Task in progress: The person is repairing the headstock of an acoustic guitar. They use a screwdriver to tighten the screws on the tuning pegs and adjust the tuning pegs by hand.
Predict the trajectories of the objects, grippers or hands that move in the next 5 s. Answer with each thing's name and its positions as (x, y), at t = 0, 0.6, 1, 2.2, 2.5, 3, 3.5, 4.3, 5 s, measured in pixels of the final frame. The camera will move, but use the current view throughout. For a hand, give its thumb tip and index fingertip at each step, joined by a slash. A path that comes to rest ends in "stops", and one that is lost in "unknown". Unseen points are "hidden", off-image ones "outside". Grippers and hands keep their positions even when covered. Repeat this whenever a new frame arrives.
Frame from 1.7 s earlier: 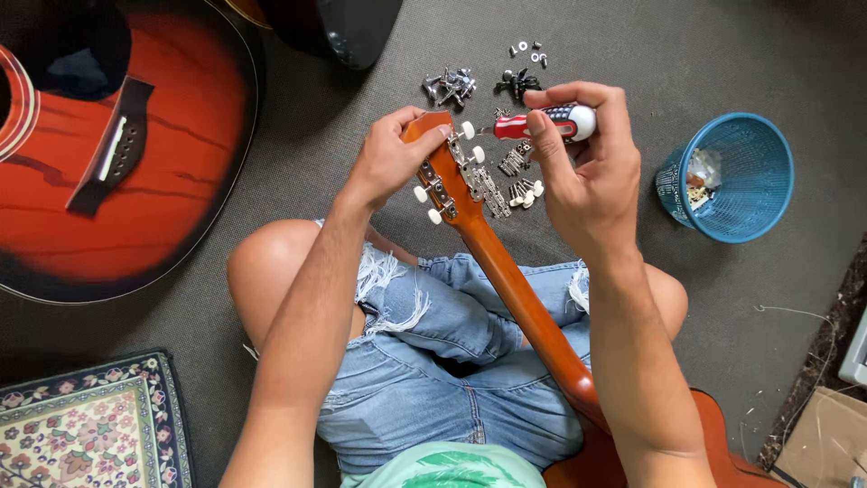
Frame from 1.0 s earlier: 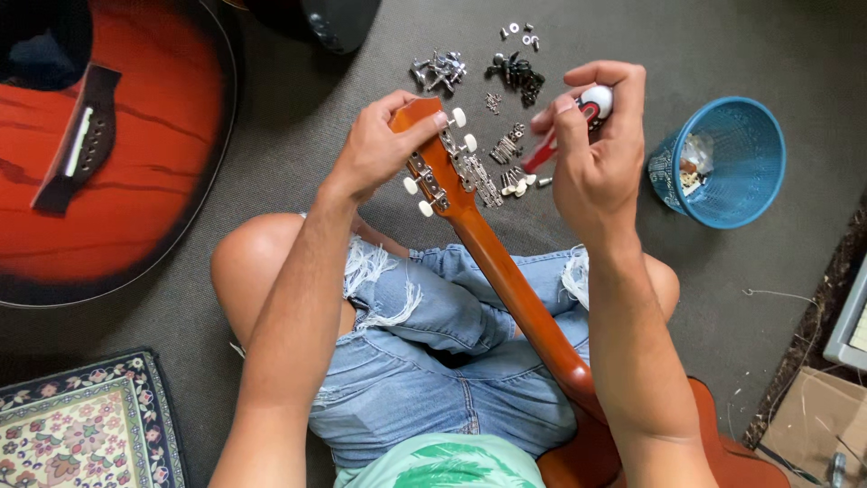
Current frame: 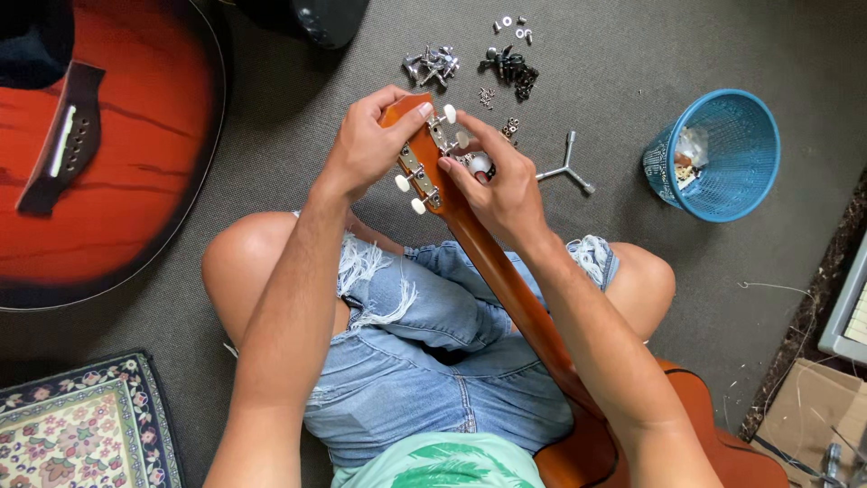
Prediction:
stars-and-stripes screwdriver: (477, 165) (472, 168) (468, 167) (563, 169) (549, 172) (541, 171) (477, 150) (463, 148) (461, 148)
tuning peg with white button: (461, 140) (462, 139) (461, 140) (540, 177) (527, 168) (524, 169) hidden hidden hidden
right hand: (444, 162)/(456, 115) (441, 160)/(460, 123) (443, 158)/(455, 129) (537, 145)/(536, 146) (527, 175)/(526, 161) (525, 175)/(522, 162) (431, 141)/(458, 98) (423, 131)/(445, 115) (424, 133)/(447, 111)

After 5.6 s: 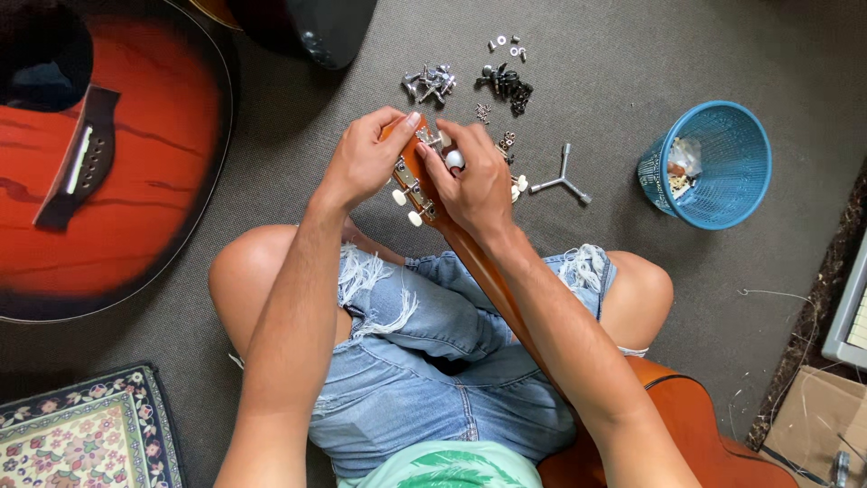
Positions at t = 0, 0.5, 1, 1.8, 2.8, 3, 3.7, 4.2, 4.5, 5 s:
orange-brown acoustic guitar: (534, 343) (535, 343) (548, 348) (549, 347) (551, 346) (550, 344) (545, 345) (552, 350) (561, 353) (568, 359)
stars-and-stripes screwdriver: (455, 161) (467, 163) (572, 162) (542, 188) (535, 189) (534, 189) (560, 183) (522, 260) (512, 262) (510, 261)
tuning peg with white button: (443, 138) (449, 137) (484, 161) (519, 185) (519, 185) (518, 183) hidden hidden hidden hidden
right hand: (422, 147)/(439, 120) (430, 152)/(446, 122) (540, 141)/(546, 152) (523, 188)/(521, 179) (525, 192)/(520, 181) (524, 190)/(520, 180) (530, 182)/(531, 152) (500, 265)/(496, 243) (492, 270)/(491, 247) (491, 270)/(491, 247)

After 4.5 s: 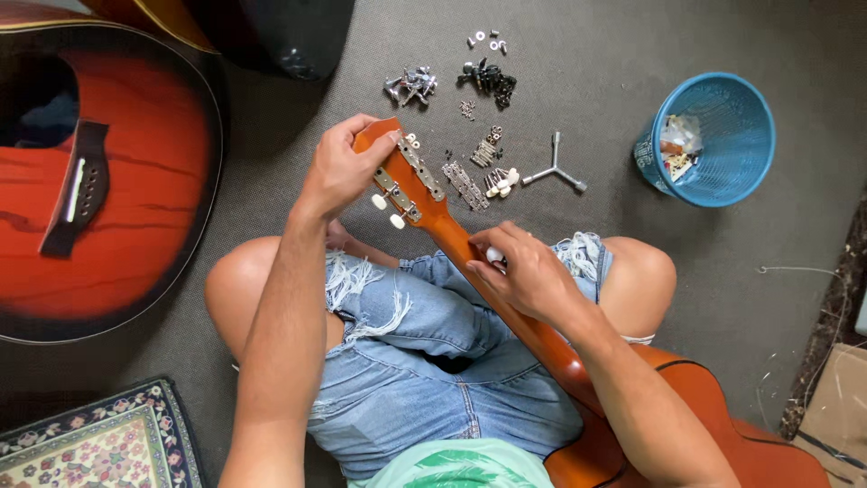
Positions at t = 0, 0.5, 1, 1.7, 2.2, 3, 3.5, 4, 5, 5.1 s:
orange-brown acoustic guitar: (547, 344) (556, 350) (561, 359) stops
left hand: (395, 137)/(393, 134) (395, 135)/(397, 133) (381, 147)/(380, 133) (424, 192)/(405, 183) (432, 189)/(421, 207) (430, 186)/(414, 210) (438, 186)/(423, 204) (445, 219)/(426, 208) (442, 205)/(421, 200) (439, 206)/(421, 203)

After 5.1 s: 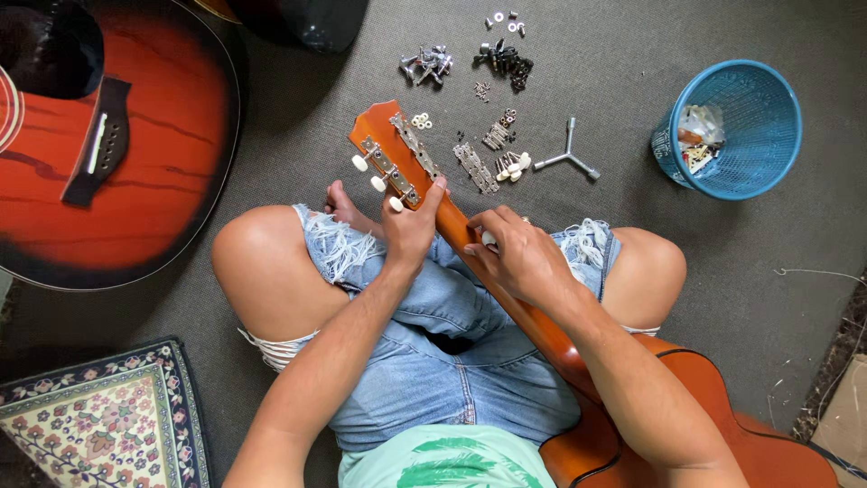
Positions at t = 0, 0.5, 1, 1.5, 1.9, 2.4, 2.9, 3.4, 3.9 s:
orange-brown acoustic guitar: (554, 343) (554, 342) (554, 341) (554, 346) (553, 340) (549, 338) (547, 339) (539, 335) (533, 334)
stars-and-stripes screwdriver: (488, 239) (488, 238) (487, 237) (489, 239) (500, 224) (498, 154) (479, 143) (473, 137) (479, 132)
left hand: (444, 180)/(427, 177) (444, 180)/(429, 176) (442, 183)/(426, 175) (436, 178)/(424, 176) (443, 176)/(431, 180) (444, 172)/(436, 181) (440, 175)/(429, 170) (421, 182)/(410, 138) (403, 152)/(406, 123)
right hand: (473, 249)/(470, 227) (472, 250)/(471, 227) (474, 251)/(471, 228) (474, 250)/(471, 229) (487, 237)/(477, 200) (503, 129)/(514, 105) (482, 140)/(500, 117) (476, 132)/(495, 110) (483, 125)/(503, 102)

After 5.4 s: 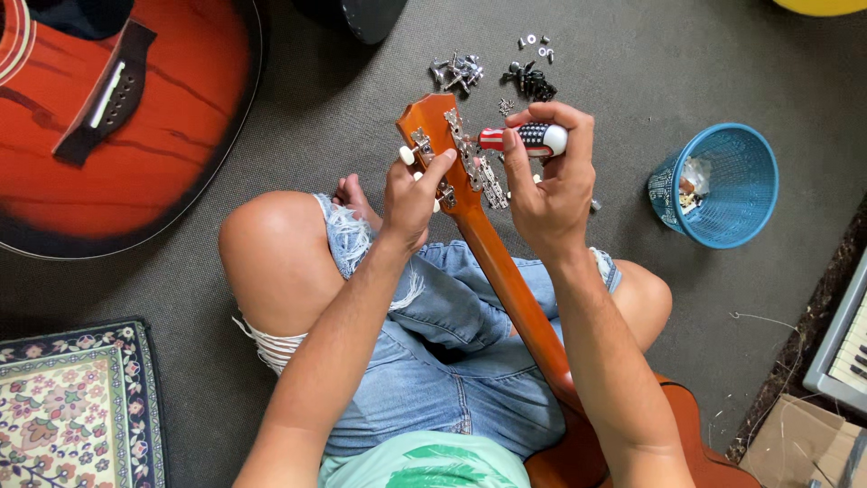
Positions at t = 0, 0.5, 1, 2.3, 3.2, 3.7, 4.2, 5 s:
stars-and-stripes screwdriver: (518, 138) (510, 138) (498, 137) (483, 146) (488, 147) (489, 147) (488, 147) (520, 138)
left hand: (460, 148)/(451, 154) (465, 148)/(453, 154) (454, 152)/(452, 149) (445, 152)/(444, 166) (446, 156)/(446, 162) (447, 154)/(446, 159) (446, 152)/(441, 176) (447, 148)/(437, 175)
right hand: (512, 133)/(536, 108) (506, 138)/(523, 111) (495, 128)/(510, 123) (475, 129)/(491, 121) (485, 139)/(495, 124) (483, 149)/(491, 115) (485, 160)/(504, 116) (496, 141)/(495, 131)

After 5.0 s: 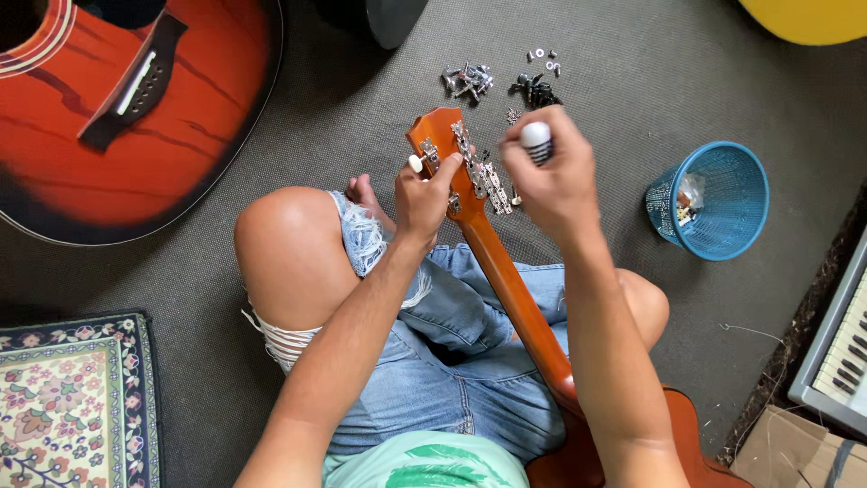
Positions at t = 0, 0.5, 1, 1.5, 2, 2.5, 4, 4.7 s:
orange-brown acoustic guitar: (545, 348) (541, 346) (545, 346) (561, 351) (580, 341) (585, 330) (555, 330) (564, 349)
stars-and-stripes screwdriver: (536, 144) (495, 146) (505, 142) (580, 148) (567, 175) (571, 166) (558, 134) (548, 168)
left hand: (464, 151)/(455, 176) (461, 151)/(461, 164) (461, 153)/(465, 159) (469, 149)/(472, 156) (494, 144)/(484, 161) (496, 140)/(488, 156) (460, 149)/(467, 157) (472, 143)/(459, 174)
right hand: (513, 146)/(513, 136) (469, 149)/(479, 138) (476, 147)/(487, 134) (554, 148)/(563, 141) (548, 178)/(556, 167) (547, 169)/(558, 159) (541, 129)/(542, 111) (546, 158)/(563, 150)

